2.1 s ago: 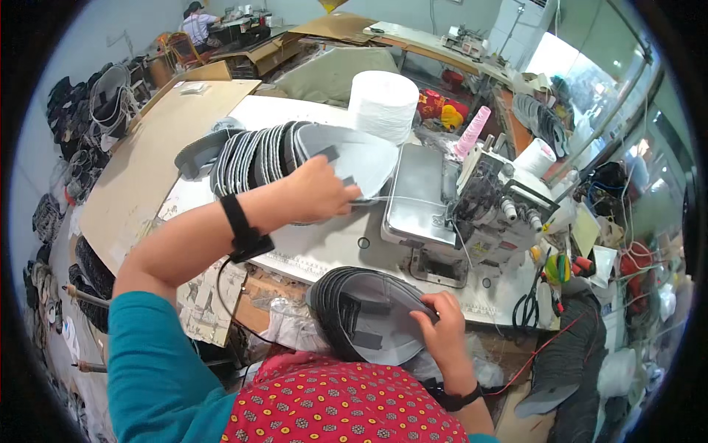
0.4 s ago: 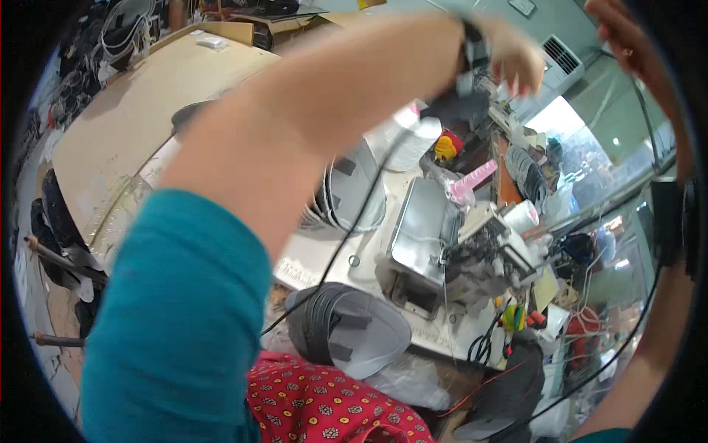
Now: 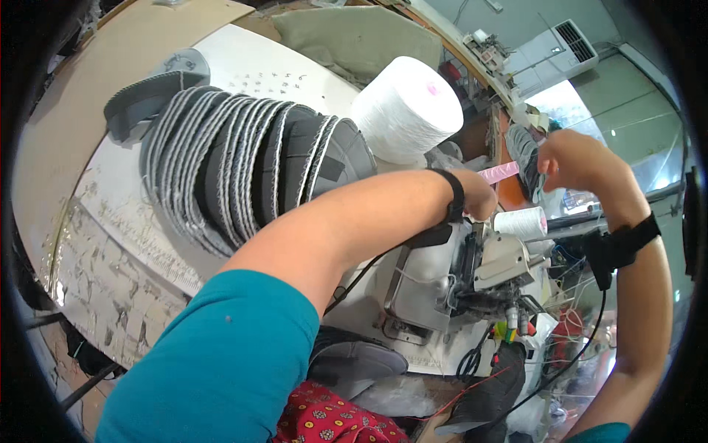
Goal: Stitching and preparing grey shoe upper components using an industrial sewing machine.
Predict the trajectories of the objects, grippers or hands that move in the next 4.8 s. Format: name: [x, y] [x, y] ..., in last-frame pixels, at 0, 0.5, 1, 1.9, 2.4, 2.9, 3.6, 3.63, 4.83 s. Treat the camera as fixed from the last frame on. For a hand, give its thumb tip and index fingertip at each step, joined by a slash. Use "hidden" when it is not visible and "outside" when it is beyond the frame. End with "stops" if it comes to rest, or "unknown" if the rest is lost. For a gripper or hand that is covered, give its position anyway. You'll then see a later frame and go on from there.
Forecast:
stack of unstitched grey shoe uppers: [354, 363] [354, 363] [354, 363] [354, 363] [354, 363] [315, 369] [351, 390] stops
grey shoe upper: [365, 363] [365, 363] [365, 363] [365, 363] [365, 363] [345, 359] [423, 306] [422, 305] [494, 286]
left hand: [474, 221]/[468, 216] [478, 233]/[481, 230] [501, 215]/[501, 227] [487, 225]/[482, 225] [476, 206]/[465, 189] [322, 345]/[323, 312] [398, 282]/[405, 283] [412, 274]/[419, 272] [418, 301]/[435, 297]
right hand: [552, 189]/[551, 171] [496, 222]/[496, 220] [487, 228]/[493, 235] [481, 232]/[488, 241] [583, 198]/[581, 194] [368, 361]/[386, 338] [447, 320]/[440, 310] [449, 315]/[442, 305] [437, 339]/[439, 342]

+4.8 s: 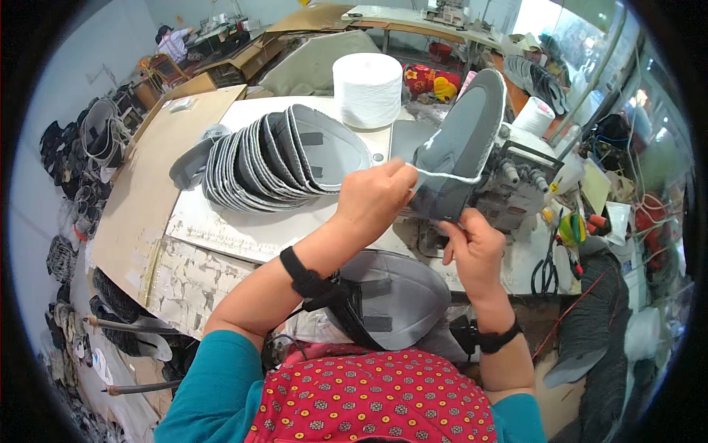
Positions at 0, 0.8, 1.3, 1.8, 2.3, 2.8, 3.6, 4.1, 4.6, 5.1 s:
stack of unstitched grey shoe uppers: [387, 299] [387, 299] [387, 299] [387, 299] [368, 300] [384, 300] stops
grey shoe upper: [459, 150] [417, 189] [396, 167] [419, 168] [408, 132] [335, 154] [320, 150] stops
grey shoe upper: [403, 299] [403, 299] [403, 299] [403, 299] [393, 295] [435, 272] [403, 163] [417, 182] [424, 174] [431, 170]
left hand: [408, 194]/[412, 180] [385, 145]/[394, 153] [377, 158]/[374, 165] [422, 213]/[414, 206] [386, 140]/[390, 135] [317, 196]/[327, 190] [383, 143]/[372, 162] [408, 238]/[418, 222] [383, 226]/[404, 221] [392, 222]/[406, 217]
right hand: [446, 224]/[450, 227] [450, 236]/[448, 229] [446, 219]/[448, 207] [460, 230]/[463, 219] [422, 286]/[429, 268] [494, 257]/[505, 243] [435, 227]/[440, 211] [448, 218]/[452, 215] [446, 231]/[444, 217] [448, 231]/[447, 226]

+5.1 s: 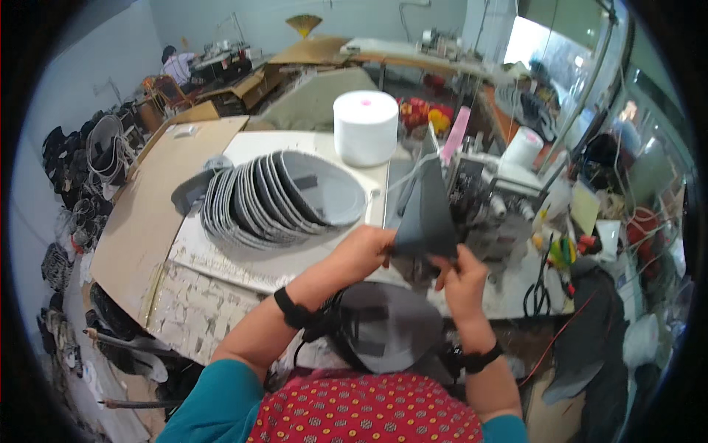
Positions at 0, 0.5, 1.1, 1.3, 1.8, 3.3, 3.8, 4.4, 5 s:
grey shoe upper: [425, 206] [447, 178] [408, 236] [408, 221] [408, 215] [402, 218] stops
left hand: [389, 255]/[402, 250] [404, 221]/[400, 184] [387, 217]/[393, 217] [375, 198]/[385, 201] [388, 197]/[385, 203] outside [463, 2]/outside [483, 8]/[494, 8] [486, 19]/[490, 9]
right hand: [441, 262]/[440, 258] [432, 250]/[431, 241] [441, 280]/[433, 268] [438, 277]/[430, 268] [437, 268]/[430, 260] [533, 307]/[529, 303] [528, 299]/[525, 292] [564, 294]/[562, 288] [607, 310]/[604, 308]

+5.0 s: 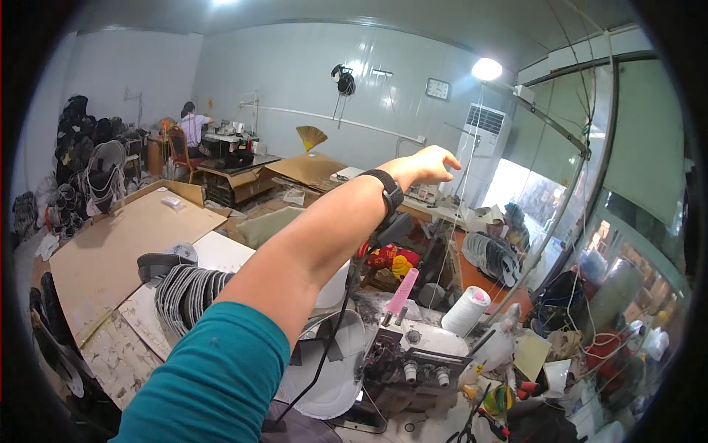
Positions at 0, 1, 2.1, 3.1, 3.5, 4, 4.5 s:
large white thread cone: [334, 288] [334, 288] [323, 271] stops
empty pink thread cone: [403, 291] [407, 269] hidden hidden hidden hidden hidden
left hand: [450, 181]/[458, 169] [413, 247]/[418, 245] [331, 280]/[328, 258] [315, 290]/[301, 291] [309, 293]/[308, 296] [309, 284]/[306, 290] [299, 286]/[299, 290]
right hand: outside outside/[502, 442] unknown

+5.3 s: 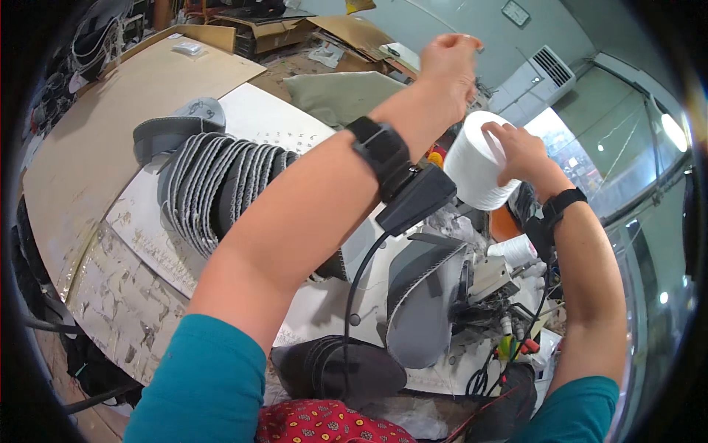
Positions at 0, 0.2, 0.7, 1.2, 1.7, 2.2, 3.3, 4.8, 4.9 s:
large white thread cone: [482, 161] [497, 184] [472, 211] [478, 212] stops
black scissors: [479, 378] [479, 378] [479, 378] [479, 378] [479, 378] [474, 369] [484, 385] [501, 400] [501, 400]
left hand: [461, 40]/[467, 45] [509, 94]/[512, 101] [478, 140]/[478, 147] [532, 95]/[533, 99] [535, 172]/[525, 172] [515, 257]/[518, 250] [536, 312]/[535, 308] [535, 74]/[526, 71] [533, 79]/[524, 75]
right hand: [506, 185]/[487, 131] [511, 201]/[508, 150] [492, 204]/[500, 191] [578, 106]/[569, 110] [658, 330]/[645, 328] [464, 378]/[480, 369] [473, 387]/[484, 383] [605, 143]/[607, 141] [602, 143]/[602, 140]

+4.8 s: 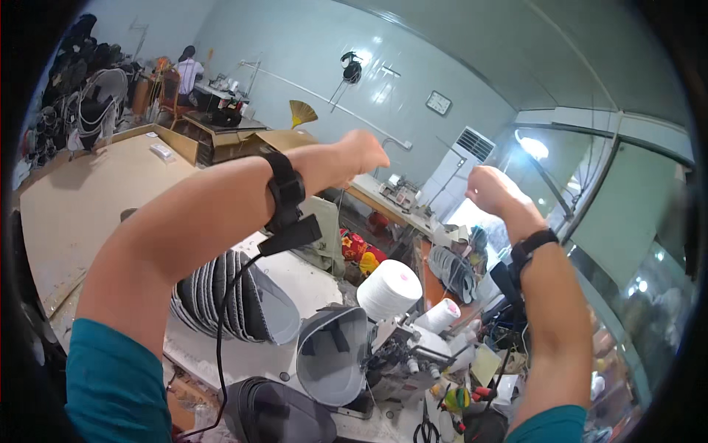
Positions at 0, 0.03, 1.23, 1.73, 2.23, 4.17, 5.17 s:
left hand: [384, 170]/[377, 171] [384, 174]/[378, 174] [493, 154]/[491, 157] [501, 166]/[503, 171] [500, 158]/[498, 165] [496, 163]/[491, 167] [503, 166]/[501, 165]
right hand: [469, 197]/[474, 194] [471, 198]/[474, 195] [513, 167]/[514, 158] [508, 161]/[511, 149] [511, 160]/[505, 156] [503, 176]/[506, 179] [511, 169]/[510, 169]

